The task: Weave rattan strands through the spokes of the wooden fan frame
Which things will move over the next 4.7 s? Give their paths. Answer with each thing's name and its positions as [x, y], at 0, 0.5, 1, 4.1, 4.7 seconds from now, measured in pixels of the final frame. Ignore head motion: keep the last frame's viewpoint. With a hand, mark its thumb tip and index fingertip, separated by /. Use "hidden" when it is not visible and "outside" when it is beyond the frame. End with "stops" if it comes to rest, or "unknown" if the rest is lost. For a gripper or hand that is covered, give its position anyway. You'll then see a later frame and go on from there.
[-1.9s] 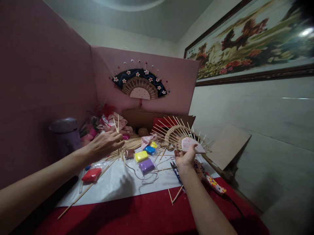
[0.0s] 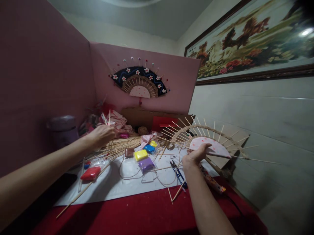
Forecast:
wooden fan frame with spokes and pink center: [206, 139] [205, 138] [204, 138] [197, 138] [187, 134]
long flexible rattan strand: [129, 177] [142, 175] [157, 174] [150, 180] [150, 180]
small bunch of thin sticks: [109, 132] [115, 125] [121, 117] [102, 152] [78, 162]
right hand: [209, 143]/[200, 142] [207, 142]/[197, 143] [206, 141]/[195, 141] [200, 141]/[190, 141] [195, 138]/[184, 134]

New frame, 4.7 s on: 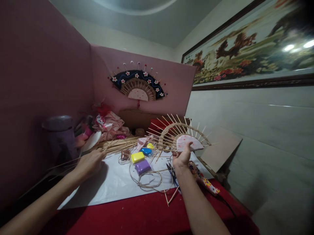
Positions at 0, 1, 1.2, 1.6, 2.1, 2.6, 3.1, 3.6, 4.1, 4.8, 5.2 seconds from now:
wooden fan frame with spokes and pink center: [183, 136] [159, 135] [159, 134] [160, 134] [163, 134] [167, 134] [171, 132] [170, 131] [170, 131] [167, 130] [169, 132]
long flexible rattan strand: [147, 181] [147, 179] [146, 179] [145, 178] [146, 180] [144, 180] [138, 183] [139, 184] stops
left hand: [103, 159]/[106, 159] [146, 152]/[148, 147] [143, 153]/[146, 147] [141, 152]/[143, 148] [137, 154]/[143, 149] [135, 150]/[139, 149] [132, 149]/[132, 149] [142, 158]/[144, 155] [141, 158]/[144, 153] [140, 160]/[141, 163] [141, 156]/[143, 155]
right hand: [191, 141]/[181, 136] [171, 140]/[163, 137] [169, 140]/[161, 138] [162, 142]/[157, 142] [168, 140]/[163, 140] [172, 139]/[166, 138] [174, 138]/[167, 137] [171, 139]/[167, 138] [170, 139]/[165, 138] [168, 140]/[164, 139] [172, 139]/[165, 138]

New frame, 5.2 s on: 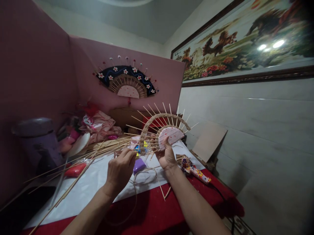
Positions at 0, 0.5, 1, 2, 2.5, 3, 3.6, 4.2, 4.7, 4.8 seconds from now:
left hand: [135, 155]/[137, 155] [125, 155]/[134, 150] [124, 154]/[131, 150] [146, 163]/[146, 162] [144, 163]/[144, 157] [132, 160]/[139, 156] [138, 160]/[140, 157] [141, 163]/[143, 159] stops

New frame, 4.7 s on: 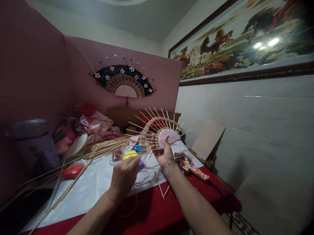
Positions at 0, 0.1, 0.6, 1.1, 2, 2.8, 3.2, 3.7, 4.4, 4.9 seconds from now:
wooden fan frame with spokes and pink center: [160, 131] [160, 131] [156, 131] [155, 132] [159, 132] [158, 134] [157, 134] [149, 136] [148, 135] [158, 132]
long flexible rattan strand: [135, 186] [135, 186] [134, 184] [134, 184] [132, 184] [132, 183] [132, 182] [132, 184] [133, 179] [129, 181]
left hand: [138, 162]/[142, 156] [138, 161]/[142, 156] [137, 157]/[137, 155] [134, 154]/[135, 155] [130, 155]/[131, 154] [128, 150]/[127, 151] [135, 154]/[134, 155] [133, 152]/[132, 155] [137, 162]/[138, 163] [126, 148]/[128, 150]
right hand: [165, 135]/[157, 135] [165, 135]/[157, 134] [162, 136]/[154, 136] [161, 136]/[154, 137] [162, 136]/[159, 136] [163, 137]/[158, 137] [161, 138]/[155, 138] [156, 139]/[148, 140] [157, 139]/[139, 145] [158, 141]/[141, 143]

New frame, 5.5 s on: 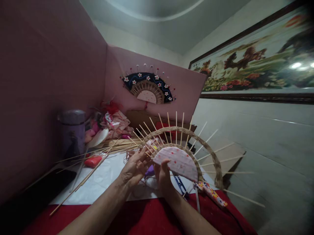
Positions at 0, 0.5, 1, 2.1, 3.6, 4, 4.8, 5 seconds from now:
wooden fan frame with spokes and pink center: [180, 148] [176, 165] [149, 183] [137, 195] stops
long flexible rattan strand: [142, 182] [140, 184] hidden [158, 160] [160, 167] [159, 167] [165, 166] [160, 171]
left hand: [146, 150]/[149, 148] [150, 151]/[150, 148] [141, 150]/[140, 149] [142, 162]/[150, 152] [140, 158]/[147, 149] [140, 160]/[144, 156] [140, 160]/[147, 152] unknown

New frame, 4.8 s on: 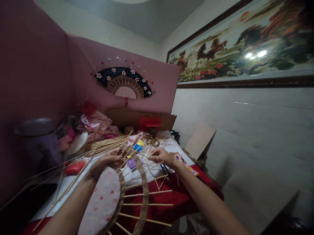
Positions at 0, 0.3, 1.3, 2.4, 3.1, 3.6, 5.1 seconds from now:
long flexible rattan strand: [148, 158] [144, 162] [155, 156] [146, 164] [150, 163] [157, 160] [157, 171]
right hand: [148, 159]/[150, 160] [143, 165]/[145, 166] [156, 153]/[157, 157] [143, 165]/[146, 166] [151, 164]/[151, 166] [160, 162]/[158, 162] [161, 169]/[157, 171]

